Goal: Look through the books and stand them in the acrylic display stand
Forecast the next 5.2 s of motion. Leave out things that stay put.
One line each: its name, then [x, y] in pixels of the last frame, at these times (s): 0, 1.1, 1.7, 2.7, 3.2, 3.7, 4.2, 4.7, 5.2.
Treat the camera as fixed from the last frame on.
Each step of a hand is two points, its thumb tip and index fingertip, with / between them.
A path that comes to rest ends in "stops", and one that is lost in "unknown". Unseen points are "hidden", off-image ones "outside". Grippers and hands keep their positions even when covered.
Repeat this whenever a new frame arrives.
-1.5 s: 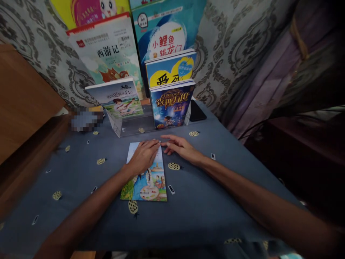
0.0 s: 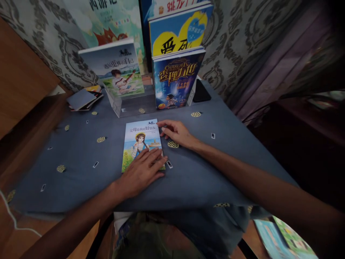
light blue book with a girl in a straw hat on the cover: [142, 145] [142, 145] [142, 145] [142, 145] [141, 146] [130, 145] [130, 141] [129, 141] [130, 144]
left hand: [163, 172]/[167, 159] [132, 137]/[135, 128] [128, 133]/[130, 125] [136, 145]/[132, 132] [129, 132]/[130, 129] [130, 120]/[133, 123] [154, 144]/[150, 133] [149, 136]/[149, 137] [134, 131]/[132, 127]
right hand: [161, 129]/[154, 126] [139, 148]/[136, 145] [152, 133]/[150, 124] [153, 140]/[150, 131] [152, 141]/[147, 130] [152, 126]/[151, 122] [159, 129]/[156, 127] [159, 129]/[154, 125] [154, 132]/[152, 127]

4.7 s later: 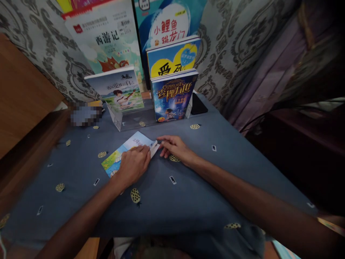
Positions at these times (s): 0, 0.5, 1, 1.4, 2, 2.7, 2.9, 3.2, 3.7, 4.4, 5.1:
light blue book with a girl in a straw hat on the cover: [130, 157] [131, 160] [138, 158] [139, 158] [135, 158] [134, 158] [134, 158] [134, 159] [134, 159] [138, 160] [142, 156]
left hand: [149, 151]/[149, 152] [134, 146]/[133, 142] [127, 144]/[130, 139] [143, 141]/[147, 137] [128, 145]/[134, 139] [140, 168]/[151, 163] [138, 168]/[150, 163] [106, 172]/[119, 168] [133, 185]/[147, 180] [128, 150]/[131, 147] [127, 147]/[130, 142]
right hand: [160, 143]/[154, 139] [155, 146]/[153, 141] [157, 138]/[155, 134] [161, 136]/[156, 134] [160, 141]/[153, 140] [158, 144]/[153, 143] [159, 144]/[153, 144] [158, 144]/[153, 144] [156, 147]/[151, 147] [140, 159]/[139, 146] [142, 146]/[137, 138]

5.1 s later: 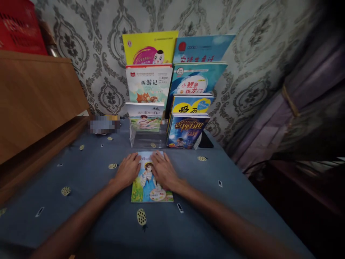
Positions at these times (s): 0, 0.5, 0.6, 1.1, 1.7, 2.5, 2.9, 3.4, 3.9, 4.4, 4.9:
light blue book with a girl in a straw hat on the cover: [151, 176] [151, 177] [152, 177] [151, 175] [157, 148] [155, 174] stops
left hand: [139, 164]/[141, 160] [139, 163]/[142, 157] [139, 163]/[141, 157] [139, 162]/[139, 154] [143, 146]/[145, 137] [136, 179]/[149, 175] [135, 179]/[148, 176] [133, 178]/[147, 169] [138, 167]/[143, 163] [133, 200]/[143, 195] [143, 164]/[146, 161]
right hand: [152, 166]/[149, 157] [157, 168]/[158, 156] [158, 174]/[160, 160] [157, 206]/[160, 170] [164, 164]/[160, 151] [147, 166]/[136, 160] [150, 159]/[148, 150] [162, 165]/[160, 153] [162, 165]/[160, 154] [162, 165]/[159, 154] [165, 165]/[161, 153]

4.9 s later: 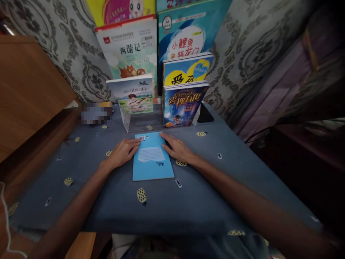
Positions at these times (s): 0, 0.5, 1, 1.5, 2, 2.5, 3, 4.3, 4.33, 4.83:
light blue book with a girl in a straw hat on the cover: [151, 155] [151, 155] [151, 155] [151, 155] [151, 155] [151, 155] [151, 157] [132, 95] [131, 92] [134, 91]
left hand: [139, 147]/[143, 144] [159, 139]/[163, 136] [161, 144]/[167, 141] [169, 176]/[178, 172] [165, 181]/[178, 174] [137, 159]/[144, 149] [132, 160]/[149, 157] [110, 97]/[112, 103] [107, 91]/[109, 98] [117, 89]/[119, 94]
right hand: [162, 145]/[158, 134] [165, 136]/[164, 125] [166, 135]/[164, 125] [165, 136]/[162, 126] [162, 143]/[157, 136] [162, 162]/[152, 157] [166, 160]/[159, 151] [148, 99]/[146, 96] [147, 93]/[145, 88] [149, 88]/[147, 83]

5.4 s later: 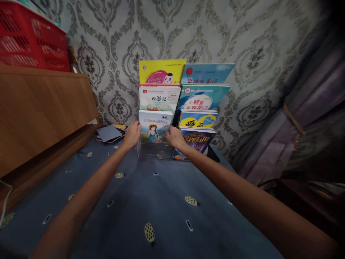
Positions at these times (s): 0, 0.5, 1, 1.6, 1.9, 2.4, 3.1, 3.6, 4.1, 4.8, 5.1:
left hand: [139, 124]/[141, 127] [139, 121]/[140, 124] [140, 117]/[141, 121] [146, 117]/[152, 108] [146, 117]/[152, 108] [144, 118]/[152, 108] [140, 120]/[142, 120] [139, 122]/[141, 116] [136, 130]/[138, 124] [105, 142]/[108, 137] [105, 142]/[108, 141]

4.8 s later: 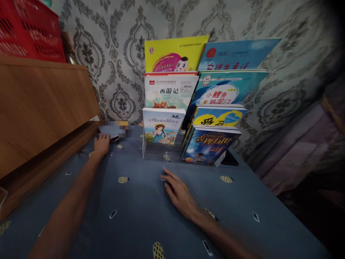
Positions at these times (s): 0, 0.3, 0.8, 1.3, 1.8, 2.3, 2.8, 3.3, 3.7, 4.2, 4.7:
plain gray-blue notebook: [111, 132] [110, 133] [116, 157] [149, 199] [184, 211] stops
left hand: [106, 142]/[110, 136] [107, 141]/[110, 140] [108, 174]/[113, 170] [161, 237]/[165, 221] outside/[183, 243] outside/[179, 240] [160, 185]/[164, 178] [164, 183]/[168, 178] [185, 185]/[189, 179] [201, 234]/[207, 224] [170, 200]/[174, 190]
right hand: [166, 184]/[159, 177] [167, 184]/[159, 179] [166, 185]/[158, 181] [165, 195]/[155, 191] [157, 200]/[151, 185] [178, 190]/[175, 175] [179, 191]/[175, 176] [192, 180]/[183, 170] [193, 179]/[185, 168] [193, 181]/[184, 171] [188, 186]/[182, 175]

